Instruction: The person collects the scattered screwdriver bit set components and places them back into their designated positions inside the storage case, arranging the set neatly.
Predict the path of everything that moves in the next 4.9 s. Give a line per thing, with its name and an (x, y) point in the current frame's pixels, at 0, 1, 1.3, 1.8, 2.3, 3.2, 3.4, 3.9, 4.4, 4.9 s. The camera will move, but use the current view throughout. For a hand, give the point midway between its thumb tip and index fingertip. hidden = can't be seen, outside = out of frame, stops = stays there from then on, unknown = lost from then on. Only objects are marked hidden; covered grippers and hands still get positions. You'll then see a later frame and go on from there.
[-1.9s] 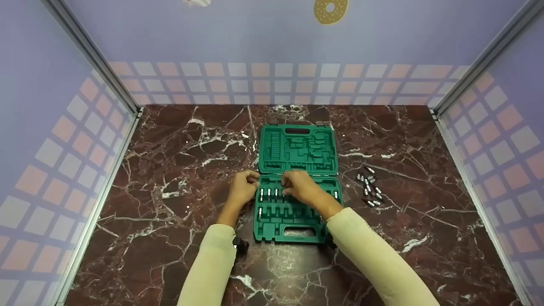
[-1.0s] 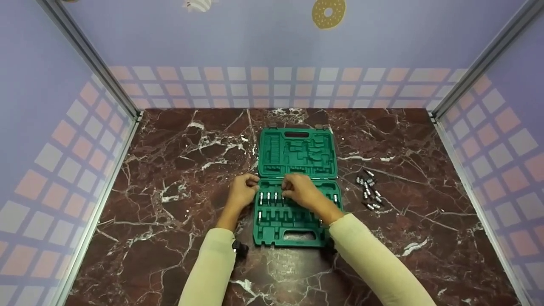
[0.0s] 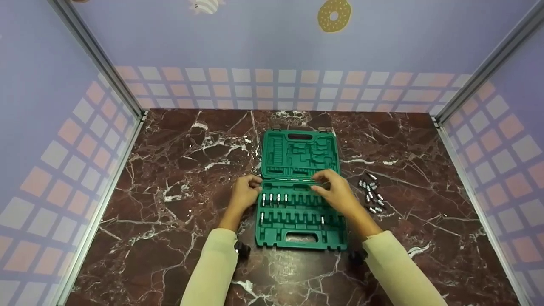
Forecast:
silver socket with black bit: (372, 177) hidden hidden (371, 175) (371, 175) (373, 174) (371, 173) (356, 172) (332, 185) (312, 192)
right hand: (309, 179) (363, 167) (371, 167) (371, 169) (369, 173) (370, 170) (368, 170) (351, 169) (327, 182) (306, 188)

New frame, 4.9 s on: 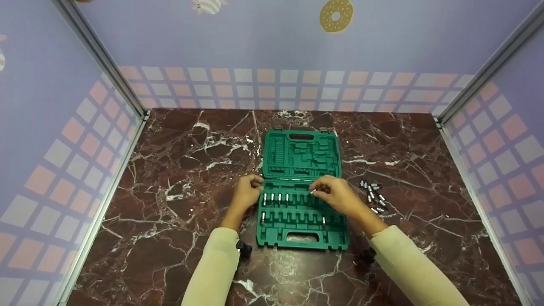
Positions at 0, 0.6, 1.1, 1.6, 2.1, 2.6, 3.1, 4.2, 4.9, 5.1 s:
silver socket with black bit: (313, 192) (295, 198) stops
right hand: (307, 188) (292, 194) (290, 193) (289, 190) (289, 190) (291, 191) (303, 186) (363, 176) (379, 188) (378, 190)

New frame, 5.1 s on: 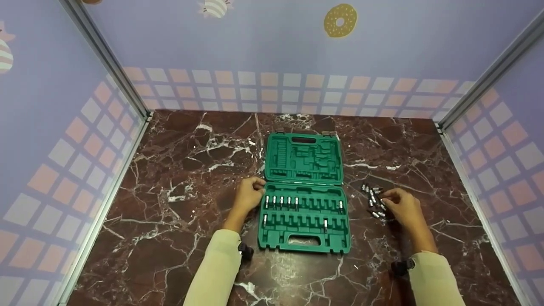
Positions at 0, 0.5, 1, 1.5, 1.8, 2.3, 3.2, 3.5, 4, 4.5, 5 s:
silver socket with black bit: (383, 201) (383, 200) (384, 200) (385, 196) (381, 192) (365, 188) (318, 197) (310, 199) (303, 201) stops
right hand: (380, 194) (380, 195) (381, 196) (382, 192) (377, 185) (359, 184) (313, 192) (304, 196) (299, 197) (297, 194) (297, 193)

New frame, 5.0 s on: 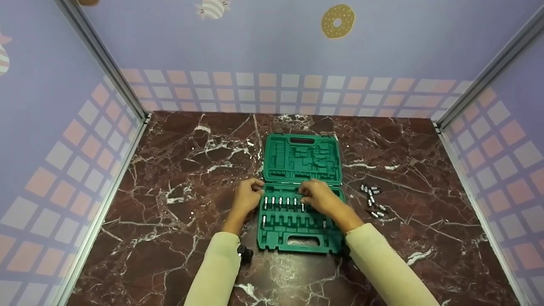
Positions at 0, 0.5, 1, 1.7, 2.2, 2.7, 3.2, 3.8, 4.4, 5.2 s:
silver socket with black bit: (382, 207) (382, 207) (382, 207) (382, 207) (382, 207) (382, 207) (382, 207) (381, 206) (382, 205) (370, 196)
right hand: (296, 194) (297, 194) (297, 193) (307, 193) (335, 186) (366, 186) (376, 195) (378, 204) (379, 202) (366, 191)

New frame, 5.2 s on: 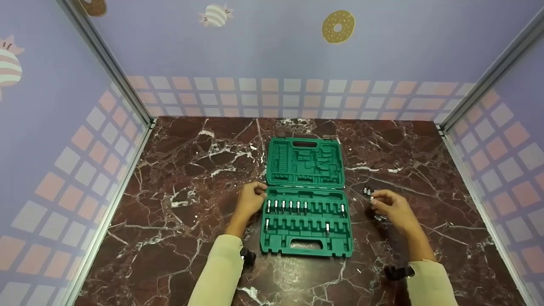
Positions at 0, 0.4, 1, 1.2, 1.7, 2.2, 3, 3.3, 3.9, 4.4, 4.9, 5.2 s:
silver socket with black bit: (373, 199) (358, 199) (333, 200) (327, 202) (315, 205) stops
right hand: (369, 194) (353, 194) (330, 193) (324, 195) (311, 200) (308, 201) (307, 197) (308, 197) (315, 195) (337, 189) (360, 188) (372, 193)

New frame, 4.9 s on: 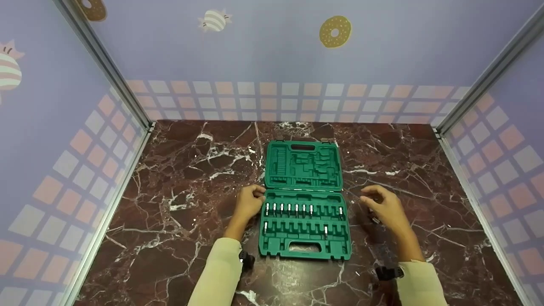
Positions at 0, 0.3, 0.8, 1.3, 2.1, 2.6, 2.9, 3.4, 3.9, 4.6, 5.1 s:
silver socket with black bit: (381, 220) (381, 220) (381, 220) (381, 219) (382, 218) (383, 217) (382, 214) (371, 208) (351, 207) (329, 208) (320, 209)
right hand: (357, 191) (370, 196) (377, 208) (377, 215) (378, 215) (379, 214) (378, 210) (365, 204) (346, 204) (325, 204) (317, 205)

